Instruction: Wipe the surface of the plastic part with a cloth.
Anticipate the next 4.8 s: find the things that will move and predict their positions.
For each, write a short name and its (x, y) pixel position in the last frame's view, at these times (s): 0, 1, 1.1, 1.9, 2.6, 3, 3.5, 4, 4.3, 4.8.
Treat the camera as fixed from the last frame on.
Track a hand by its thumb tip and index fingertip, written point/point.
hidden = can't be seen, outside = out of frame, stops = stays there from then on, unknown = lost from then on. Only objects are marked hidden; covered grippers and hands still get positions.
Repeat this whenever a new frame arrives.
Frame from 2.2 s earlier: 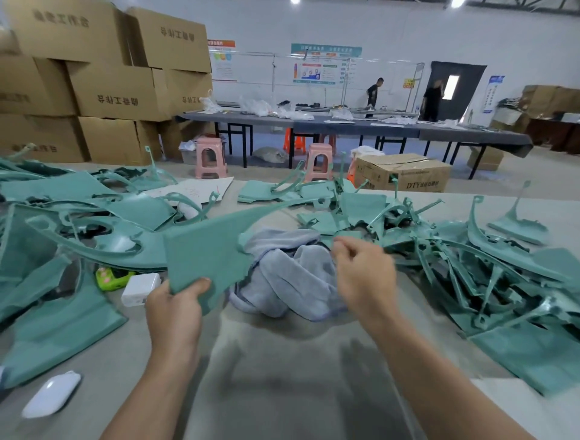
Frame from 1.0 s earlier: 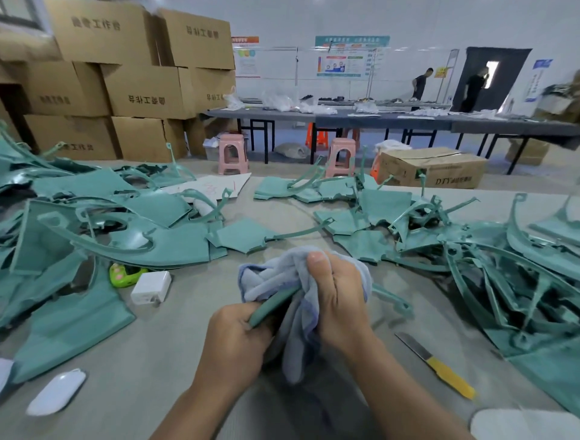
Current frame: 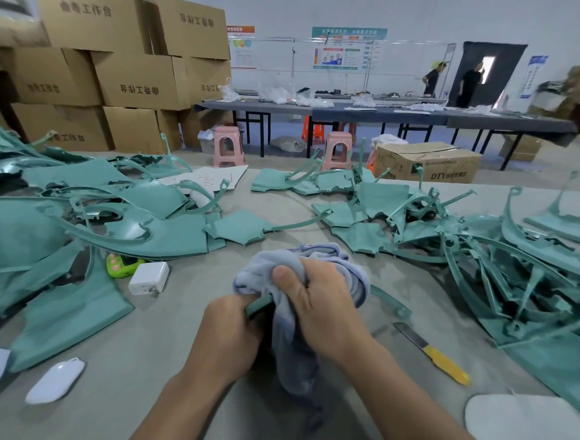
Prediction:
green plastic part with long arm: (259, 305) (242, 266) (229, 267) (256, 262) (265, 287) (294, 293) (293, 282) (283, 291) (266, 274) (254, 278)
light blue cloth: (292, 295) (370, 265) (368, 261) (324, 265) (326, 276) (332, 268) (344, 305) (333, 290) (330, 274) (324, 284)
left hand: (261, 312)/(265, 318) (235, 281)/(230, 281) (227, 279)/(219, 275) (250, 283)/(252, 273) (268, 321)/(282, 298) (274, 327)/(308, 271) (285, 292)/(270, 248) (275, 299)/(279, 280) (283, 299)/(287, 286) (266, 323)/(277, 295)
right hand: (278, 263)/(280, 288) (440, 247)/(432, 239) (440, 243)/(429, 233) (344, 246)/(347, 238) (283, 262)/(286, 251) (320, 251)/(314, 244) (319, 282)/(319, 268) (321, 282)/(332, 279) (289, 299)/(288, 250) (271, 291)/(288, 250)

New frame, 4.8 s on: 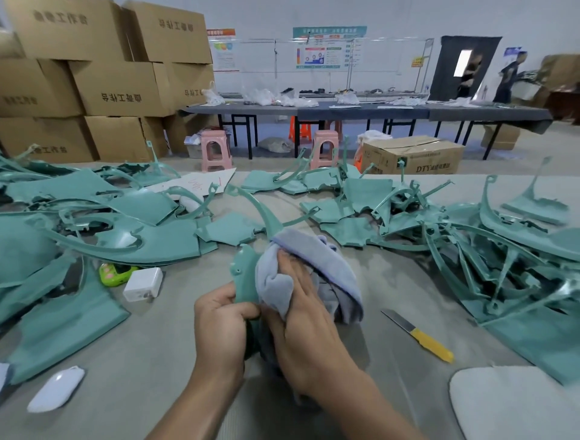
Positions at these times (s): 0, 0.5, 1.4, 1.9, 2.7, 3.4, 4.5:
green plastic part with long arm: (246, 277) (268, 271) (286, 305) (263, 295) (277, 263) (267, 259) (267, 271)
light blue cloth: (313, 277) (298, 292) (322, 263) (308, 298) (338, 293) stops
left hand: (261, 318)/(269, 291) (243, 276)/(255, 294) (271, 293)/(260, 321) (242, 274)/(237, 306) (303, 321)/(304, 271) (264, 286)/(270, 267) (266, 289)/(273, 281)
right hand: (263, 287)/(278, 248) (246, 321)/(248, 324) (306, 207)/(323, 216) (304, 266)/(312, 277) (267, 268)/(272, 265) (273, 294)/(285, 258) (276, 290)/(277, 273)

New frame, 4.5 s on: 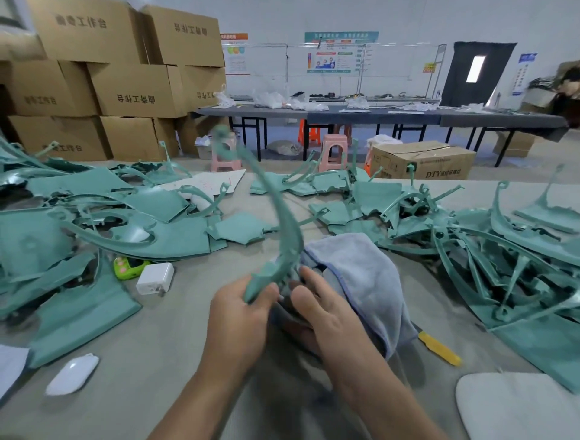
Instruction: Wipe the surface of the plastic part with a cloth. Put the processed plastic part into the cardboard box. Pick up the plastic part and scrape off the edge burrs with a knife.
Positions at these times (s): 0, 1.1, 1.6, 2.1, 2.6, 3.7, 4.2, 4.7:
green plastic part with long arm: (276, 268) (411, 342) hidden hidden hidden hidden hidden hidden
bunch of green plastic parts: (498, 261) (498, 261) (498, 261) (498, 261) (498, 261) (498, 261) (498, 261) (484, 268)
left hand: (274, 286)/(281, 278) (379, 323)/(395, 313) unknown
right hand: (285, 286)/(286, 271) (445, 349)/(421, 328) unknown

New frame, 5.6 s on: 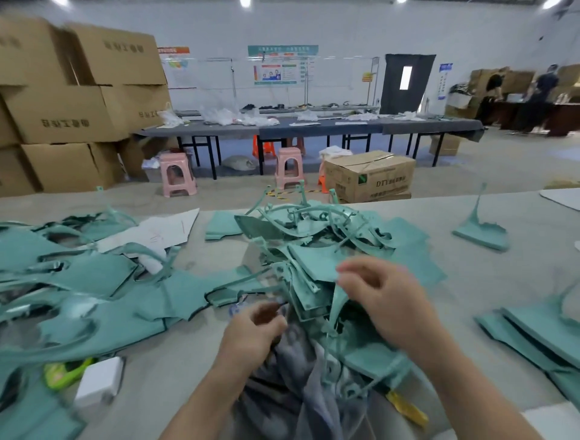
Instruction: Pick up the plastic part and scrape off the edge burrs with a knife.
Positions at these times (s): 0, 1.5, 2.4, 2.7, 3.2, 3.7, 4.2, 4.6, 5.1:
light blue cloth: (295, 381) (173, 387) stops
yellow-handled knife: (399, 403) (399, 403) (400, 412) (373, 384) (345, 381) (358, 373) (362, 389) (352, 412) (366, 378)
green plastic part with long arm: hidden (266, 294) outside (294, 419) outside (320, 421) (321, 399) (307, 403) (212, 378)
left hand: (287, 317)/(281, 308) (280, 317)/(301, 325) (255, 408)/(256, 405) (252, 382)/(243, 364) (301, 437)/(292, 361) (316, 425)/(301, 398) (287, 429)/(307, 402) outside/(284, 367) (217, 402)/(215, 403)
right hand: (339, 276)/(333, 272) outside/(294, 430) (437, 421)/(428, 423) (388, 392)/(392, 398) (348, 389)/(340, 401) (361, 385)/(349, 389) (357, 405)/(347, 406) (340, 434)/outside (362, 394)/(356, 405)

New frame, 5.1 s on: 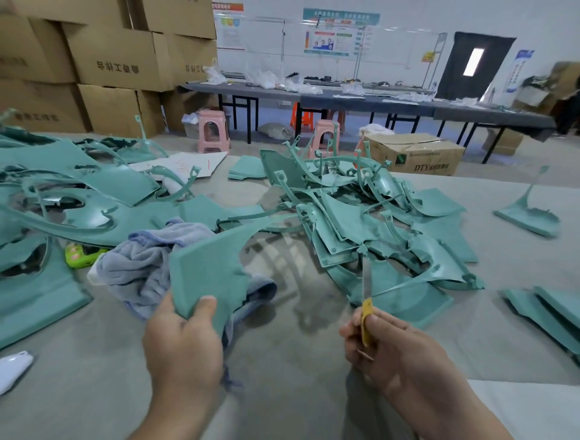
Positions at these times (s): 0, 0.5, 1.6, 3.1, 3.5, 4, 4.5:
yellow-handled knife: (367, 304) (376, 299) (333, 316) (354, 294) (350, 296) (436, 289) (440, 280)
green plastic part with long arm: (210, 272) (155, 259) (286, 315) (227, 278) (228, 265) (265, 298) (272, 284)
left hand: (211, 293)/(209, 295) (158, 269)/(158, 257) (258, 334)/(287, 287) (207, 301)/(206, 261) (224, 284)/(214, 267) (240, 320)/(249, 303) (259, 309)/(258, 304)
right hand: (360, 319)/(352, 326) (369, 319)/(359, 322) (337, 323)/(335, 337) (358, 303)/(354, 323) (351, 308)/(346, 327) (430, 300)/(425, 323) (435, 293)/(420, 309)

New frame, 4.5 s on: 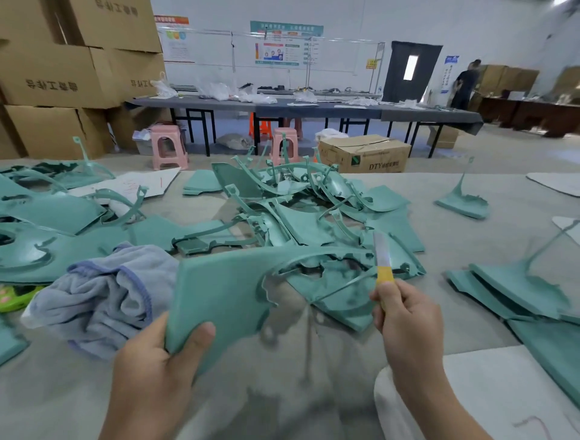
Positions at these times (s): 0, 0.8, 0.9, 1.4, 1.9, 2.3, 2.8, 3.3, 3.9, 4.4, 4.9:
yellow-handled knife: (384, 270) (361, 273) (352, 280) (302, 332) (294, 340) (295, 354) (293, 349) (291, 343) (283, 347) (275, 331) (277, 327)
green plastic part with long arm: (222, 298) (221, 318) (219, 319) (223, 322) (228, 332) (227, 337) (230, 336) (221, 329) (219, 325) (213, 312) (207, 312)
left hand: (210, 325)/(208, 321) (208, 337)/(217, 309) (207, 334)/(215, 310) (207, 337)/(215, 309) (211, 345)/(221, 314) (209, 347)/(220, 318) (208, 351)/(222, 321) (204, 342)/(216, 319) (198, 333)/(213, 319) (181, 323)/(201, 305) (181, 326)/(189, 324)
right hand: (381, 283)/(370, 301) (366, 286)/(368, 309) (357, 293)/(360, 314) (311, 335)/(306, 330) (303, 343)/(288, 326) (300, 353)/(287, 342) (299, 351)/(287, 339) (300, 350)/(296, 354) (290, 353)/(299, 360) (276, 356)/(280, 371) (278, 343)/(292, 364)

